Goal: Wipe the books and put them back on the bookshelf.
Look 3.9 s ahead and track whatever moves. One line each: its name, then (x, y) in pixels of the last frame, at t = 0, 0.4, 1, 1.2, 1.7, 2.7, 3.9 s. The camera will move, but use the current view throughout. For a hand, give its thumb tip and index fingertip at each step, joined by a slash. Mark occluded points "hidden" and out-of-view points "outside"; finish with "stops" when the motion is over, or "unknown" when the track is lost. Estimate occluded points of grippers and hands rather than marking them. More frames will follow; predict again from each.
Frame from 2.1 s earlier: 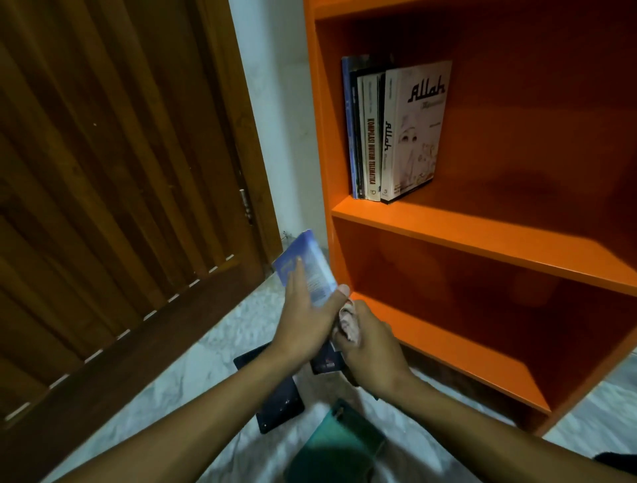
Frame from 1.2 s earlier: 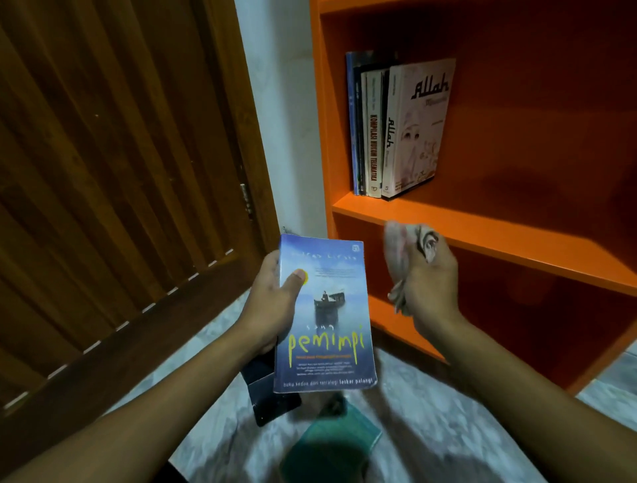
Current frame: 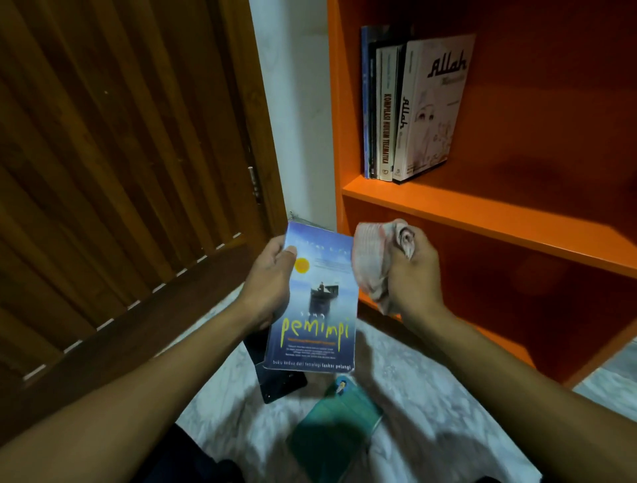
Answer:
blue Sang Pemimpi paperback: (316, 297) (339, 316) (288, 265) (291, 266) (324, 258) (446, 112) (445, 133)
white cloth with red stripes: (378, 257) (359, 250) (311, 338) (332, 360) (374, 315) (518, 171) (470, 230)
left hand: (291, 246)/(304, 238) (330, 251)/(344, 243) (247, 233)/(257, 225) (251, 229)/(262, 221) (292, 209)/(305, 193) (423, 147)/(426, 144) (388, 194)/(386, 193)
right hand: (388, 237)/(383, 234) (353, 282)/(338, 236) (325, 343)/(304, 335) (321, 320)/(327, 329) (351, 271)/(358, 277) (523, 115)/(534, 124) (469, 191)/(478, 182)

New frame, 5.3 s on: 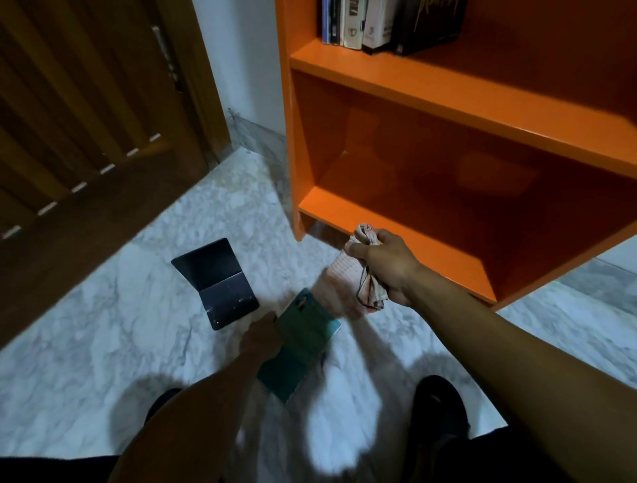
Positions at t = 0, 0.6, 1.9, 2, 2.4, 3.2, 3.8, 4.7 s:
teal Arbitrase Online book: (298, 344) (275, 200) (330, 192) (354, 195) (275, 134) (323, 233) (207, 118) (259, 142)
white cloth with red stripes: (358, 271) (378, 230) (468, 114) (456, 83) (318, 211) (342, 139) (279, 287) (329, 213)
left hand: (278, 328)/(277, 327) (239, 196)/(246, 191) (269, 142)/(288, 155) (285, 143)/(304, 158) (221, 124)/(239, 129) (305, 161)/(314, 177) (171, 111)/(188, 112) (310, 127)/(230, 96)
right hand: (347, 246)/(354, 242) (390, 213)/(379, 214) (505, 57)/(469, 80) (438, 90)/(433, 40) (335, 243)/(307, 222) (321, 158)/(323, 129) (289, 273)/(277, 275) (308, 219)/(317, 205)

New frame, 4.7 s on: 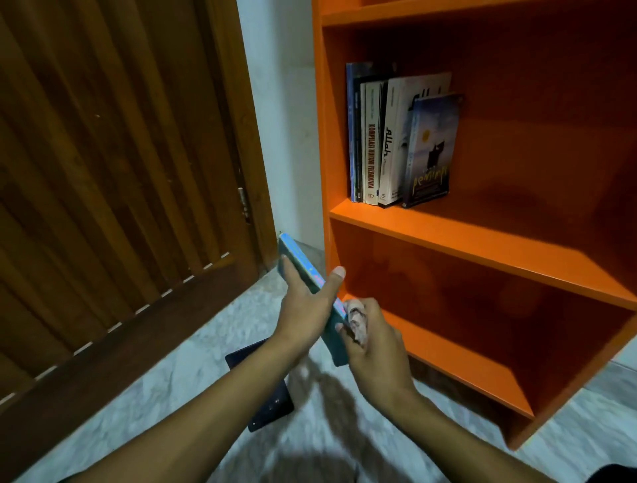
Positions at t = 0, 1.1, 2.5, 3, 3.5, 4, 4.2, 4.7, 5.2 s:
teal Arbitrase Online book: (317, 288) (341, 312) (351, 354) (300, 295) (335, 281) (404, 177) (442, 157) (442, 151) (437, 152)
white cloth with red stripes: (355, 321) (383, 270) (365, 278) (314, 356) (373, 351) (446, 239) (482, 208) (507, 225) (460, 265)
left hand: (342, 265)/(292, 244) (325, 270)/(329, 254) (342, 291)/(358, 285) (264, 264)/(277, 260) (301, 236)/(317, 230) (360, 206)/(367, 196) (404, 187)/(404, 177) (421, 189)/(424, 185) (392, 194)/(390, 195)
right hand: (341, 324)/(347, 315) (387, 308)/(360, 259) (360, 299)/(351, 267) (322, 368)/(299, 357) (357, 303)/(357, 289) (441, 189)/(434, 186) (490, 151)/(497, 161) (514, 177)/(527, 172) (458, 218)/(469, 212)

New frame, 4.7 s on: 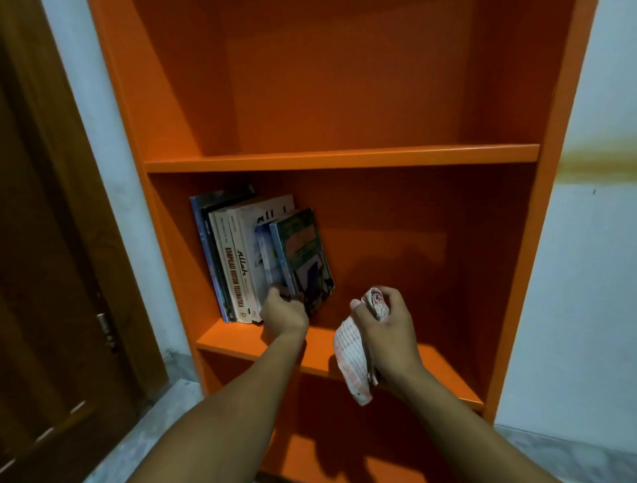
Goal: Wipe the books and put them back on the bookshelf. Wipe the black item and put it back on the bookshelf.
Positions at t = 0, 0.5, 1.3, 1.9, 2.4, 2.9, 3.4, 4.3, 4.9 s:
white cloth with red stripes: (357, 347) (319, 406) outside outside (216, 444) (164, 461) outside outside outside
left hand: (289, 303)/(292, 298) (253, 321)/(250, 322) outside outside (52, 476)/(73, 482) (110, 461)/(134, 463) (41, 459)/(69, 457) (73, 464)/(95, 450) (100, 455)/(120, 444)
right hand: (353, 298)/(364, 290) (310, 350)/(320, 340) outside outside (219, 441)/(217, 430) outside/(134, 440) outside outside outside/(206, 466)

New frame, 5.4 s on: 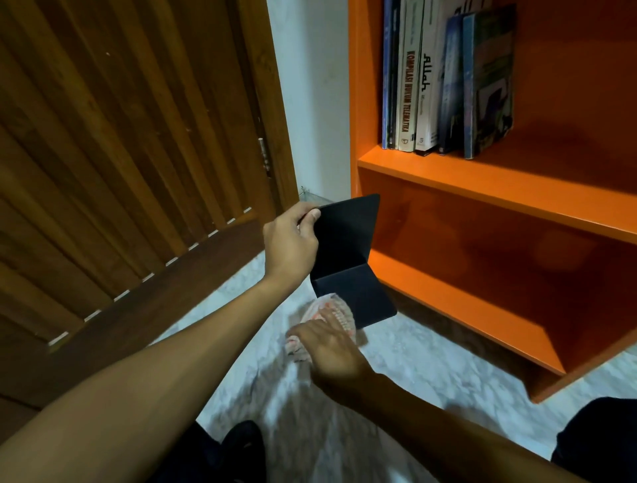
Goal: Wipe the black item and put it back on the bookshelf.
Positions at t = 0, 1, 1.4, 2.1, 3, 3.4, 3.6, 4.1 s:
black metal bookend: (346, 259) (350, 273) (342, 249) (348, 272) (322, 244) (303, 250) (311, 249) (306, 251)
white cloth with red stripes: (323, 321) (395, 287) (368, 305) (394, 245) (347, 306) (389, 289) (373, 282) (346, 323)
left hand: (312, 209)/(322, 207) (311, 215)/(276, 208) (308, 233)/(302, 208) (323, 229)/(336, 222) (269, 207)/(289, 208) (241, 213)/(261, 213) (254, 230)/(268, 221) (243, 236)/(244, 224)
right hand: (316, 350)/(291, 335) (379, 282)/(372, 288) (375, 275)/(381, 259) (386, 238)/(382, 228) (363, 332)/(334, 321) (406, 288)/(392, 265) (378, 294)/(362, 256) (365, 309)/(347, 296)

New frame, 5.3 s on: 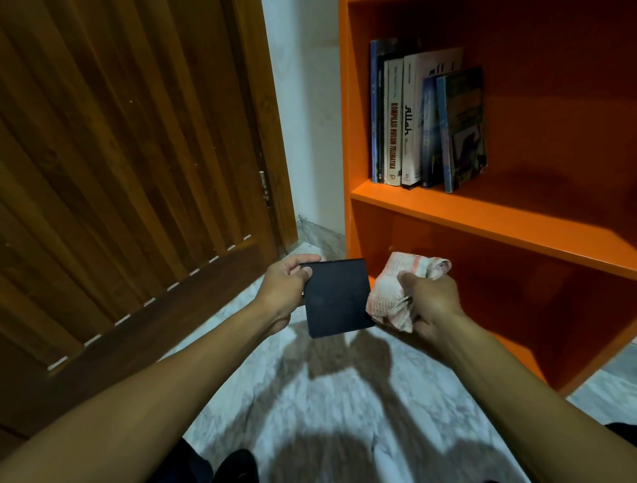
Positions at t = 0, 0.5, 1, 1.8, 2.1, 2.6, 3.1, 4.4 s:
black metal bookend: (337, 296) (374, 275) (326, 282) (329, 293) (344, 309) (345, 310) (370, 278) (530, 171)
white cloth with red stripes: (399, 289) (355, 287) (356, 315) (358, 362) (383, 406) (376, 436) (387, 439) hidden
left hand: (307, 268)/(320, 260) (329, 257)/(345, 260) (298, 253)/(309, 247) (301, 258)/(314, 255) (322, 268)/(333, 265) (326, 271)/(337, 270) (364, 262)/(380, 258) (454, 151)/(385, 128)
right hand: (402, 279)/(402, 273) (349, 320)/(332, 268) (375, 320)/(349, 296) (369, 375)/(356, 362) (379, 414)/(385, 415) (363, 422)/(372, 437) (430, 303)/(440, 316) (558, 147)/(563, 152)

